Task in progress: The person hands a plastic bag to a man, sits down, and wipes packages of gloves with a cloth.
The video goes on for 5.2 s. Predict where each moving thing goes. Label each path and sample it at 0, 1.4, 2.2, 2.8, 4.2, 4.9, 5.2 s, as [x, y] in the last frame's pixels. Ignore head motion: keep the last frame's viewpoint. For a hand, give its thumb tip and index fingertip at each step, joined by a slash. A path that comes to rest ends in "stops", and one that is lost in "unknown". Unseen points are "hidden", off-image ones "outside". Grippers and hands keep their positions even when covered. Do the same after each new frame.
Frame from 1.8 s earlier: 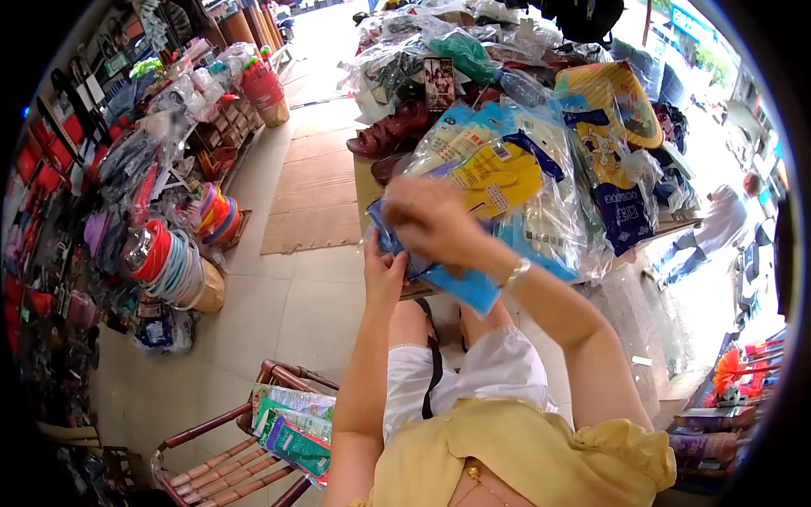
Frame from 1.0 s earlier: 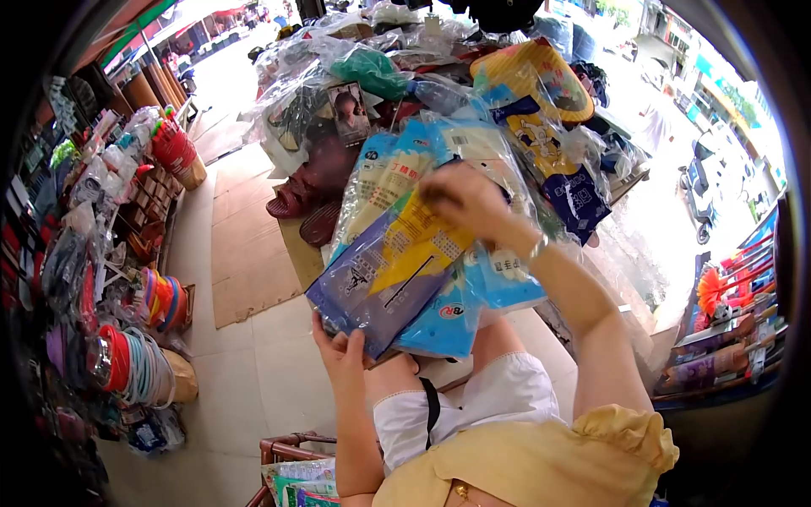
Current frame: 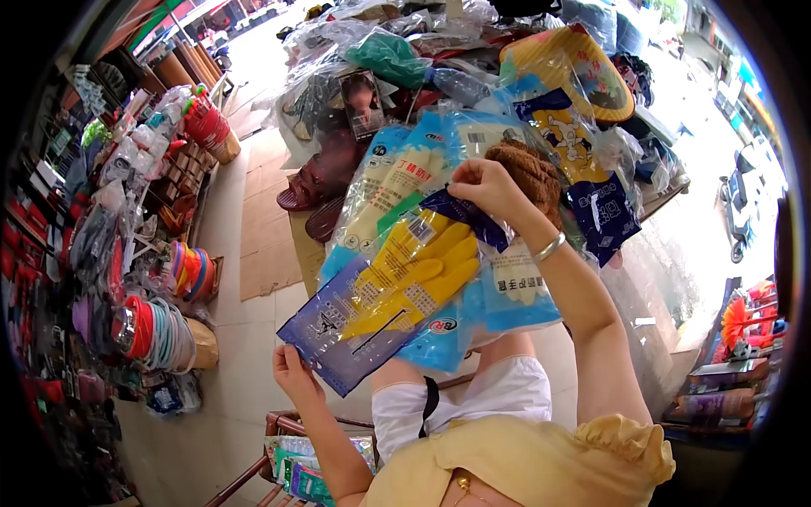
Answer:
navy and yellow package of rubber gloves: [393, 285] [413, 278] [406, 288] [390, 295] [373, 312] [404, 298] [407, 284]
brown cloth: [528, 177] [528, 177] [510, 168] [432, 246] [506, 236] [502, 239] [367, 340]
left hand: [287, 343]/[291, 345] [425, 215]/[421, 212] [317, 357]/[286, 344] [351, 358]/[345, 346] [320, 373]/[305, 364] [332, 360]/[315, 342] [321, 367]/[347, 340]
right hand: [451, 189]/[457, 181] [474, 185]/[472, 184] [508, 175]/[512, 147] [438, 308]/[410, 293] [496, 238]/[498, 211] [484, 276]/[486, 260] [383, 380]/[358, 362]

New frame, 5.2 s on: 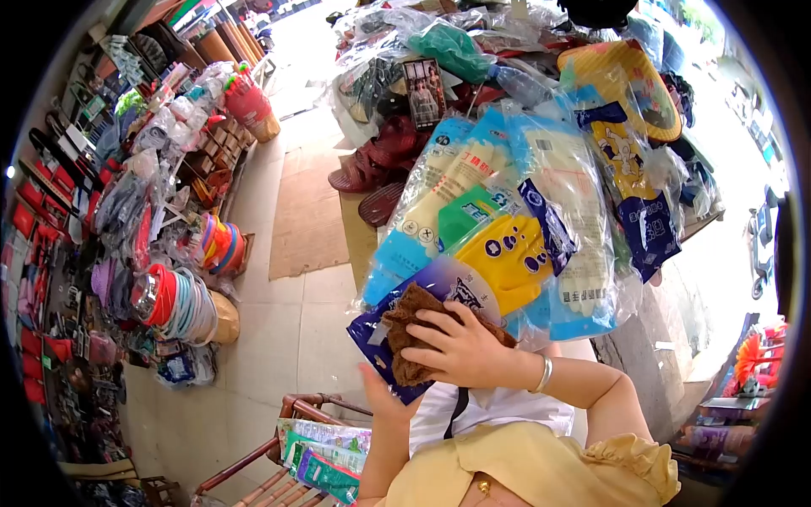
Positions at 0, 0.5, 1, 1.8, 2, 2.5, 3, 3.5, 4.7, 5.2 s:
navy and yellow package of rubber gloves: [466, 279] [458, 280] [449, 301] [455, 299] [454, 299] [453, 297] [451, 295] [451, 297] [445, 305] [214, 456]
brown cloth: [418, 332] [385, 310] [476, 247] [519, 209] [502, 230] [500, 228] [500, 225] hidden [520, 209] [569, 212]
left hand: [365, 355]/[395, 330] [381, 360]/[407, 337] [361, 362]/[382, 339] [362, 357]/[379, 337] unknown
right hand: [430, 374]/[409, 354] [372, 336]/[359, 314] [476, 273]/[465, 249] [513, 221]/[511, 192] [499, 249]/[494, 220] stops

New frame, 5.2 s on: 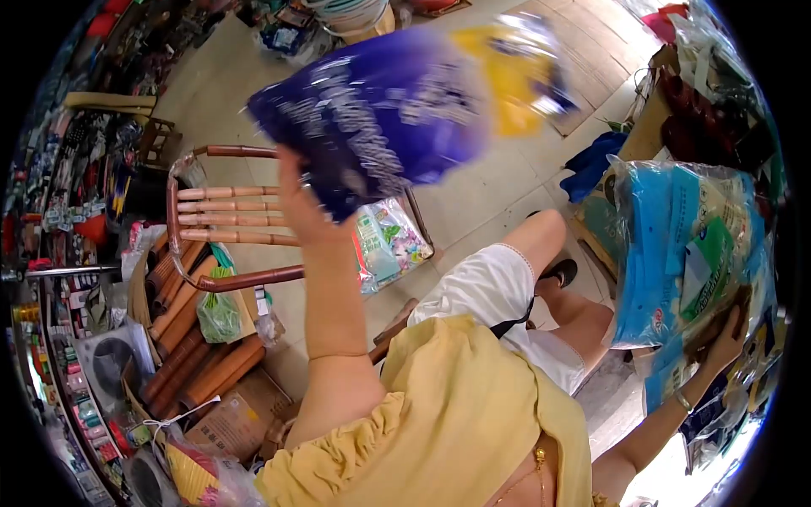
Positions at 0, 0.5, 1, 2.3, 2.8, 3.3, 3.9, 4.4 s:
navy and yellow package of rubber gloves: [412, 104] [341, 222] [328, 209] [298, 211] stops
brown cloth: [720, 323] [723, 324] [718, 327] hidden [729, 357] [695, 407] [699, 377] [711, 404]
green package of rubber gloves: [707, 264] [707, 264] [707, 264] [707, 264] [707, 264] [707, 264] [771, 263] [765, 295]
left hand: [280, 150]/[303, 121] [329, 274]/[336, 257] [310, 245]/[312, 238] unknown

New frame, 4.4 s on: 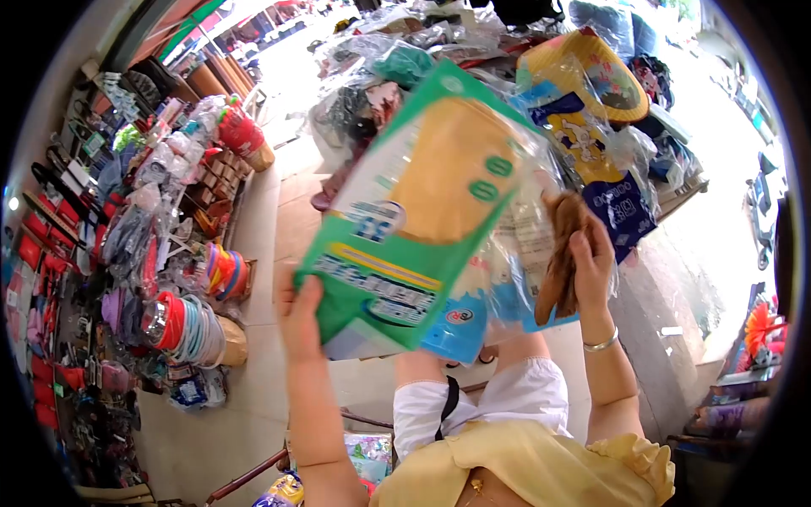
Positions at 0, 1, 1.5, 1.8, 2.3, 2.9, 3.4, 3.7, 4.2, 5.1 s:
brown cloth: [561, 253] [453, 206] [478, 193] [450, 209] [433, 279] [445, 263] [415, 293] [437, 252] [418, 274] [415, 253]
green package of rubber gloves: [418, 215] [464, 281] [461, 280] [445, 302] [441, 301] [422, 301] [416, 301] stops
left hand: [311, 274]/[307, 267] [402, 308]/[400, 312] [401, 321]/[398, 323] [382, 335]/[380, 339] [374, 350]/[372, 351] [362, 357]/[361, 360] stops
right hand: [573, 232]/[575, 210] [452, 222]/[446, 211] [469, 195]/[468, 179] [453, 215]/[447, 195] [436, 305]/[430, 288] [448, 286]/[438, 268] [423, 321]/[413, 309] [439, 264]/[434, 248] [422, 303]/[410, 282] [406, 259]/[404, 245]

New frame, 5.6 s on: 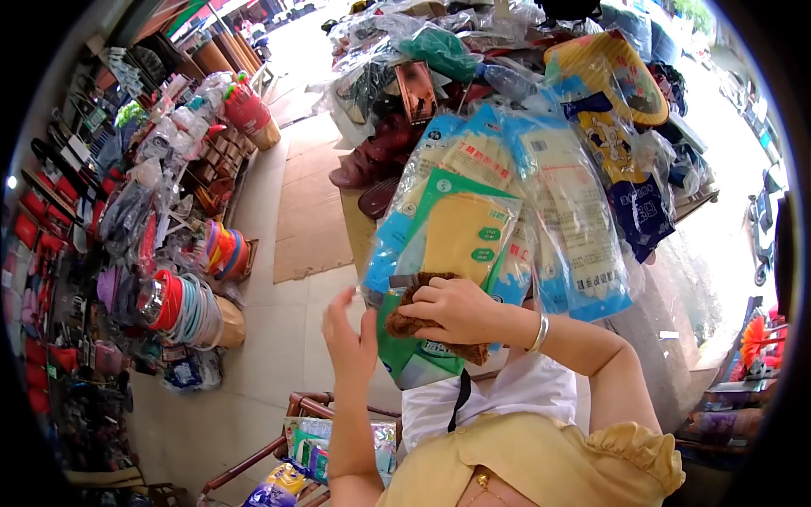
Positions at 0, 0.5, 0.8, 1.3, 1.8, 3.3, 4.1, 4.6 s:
brown cloth: [431, 317] [449, 323] [465, 323] [513, 238] [498, 201] [477, 216] [474, 251] [474, 251]
green package of rubber gloves: [450, 269] [456, 261] [435, 218] [438, 283] [461, 301] [450, 308] [440, 311] [437, 311]
left hand: [372, 311]/[355, 292] [509, 214]/[505, 188] [408, 103]/[401, 103] [343, 309]/[358, 298] [387, 341]/[377, 336] [436, 328]/[425, 297] [471, 293]/[459, 265] [470, 294]/[460, 264]
right hand: [421, 333]/[406, 311] [432, 344]/[413, 322] [492, 354]/[475, 323] [519, 269]/[530, 230] [490, 191]/[488, 180] [468, 205]/[467, 179] [503, 202]/[505, 188] [507, 223]/[484, 209]

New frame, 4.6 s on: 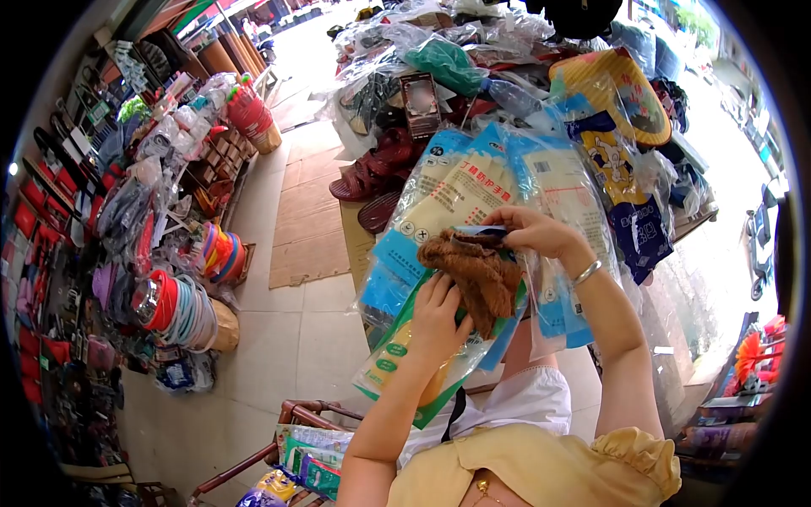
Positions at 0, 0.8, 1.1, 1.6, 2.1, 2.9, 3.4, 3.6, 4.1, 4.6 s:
brown cloth: [473, 273] [464, 263] [493, 218] [485, 218] [462, 243] [451, 303] [461, 247] [466, 223] [534, 238] [571, 246]
green package of rubber gloves: [433, 330] [446, 322] [444, 323] [441, 329] [435, 339] [430, 339] [438, 327] [438, 327] [436, 337] [426, 296]
left hand: [467, 314]/[458, 284] [472, 313]/[463, 281] [478, 311]/[468, 277] [468, 319]/[456, 286] [456, 325]/[443, 294] [458, 329]/[445, 298] [360, 391]/[336, 372] [357, 422]/[350, 410] [358, 410]/[363, 403] [295, 413]/[308, 402]
right hand: [507, 245]/[485, 229] [458, 285]/[451, 265] [495, 226]/[484, 212] [488, 211]/[478, 193] [461, 242]/[445, 231] [456, 314]/[440, 304] [459, 238]/[450, 215] [461, 219]/[450, 191] [523, 210]/[481, 200] [577, 214]/[555, 191]

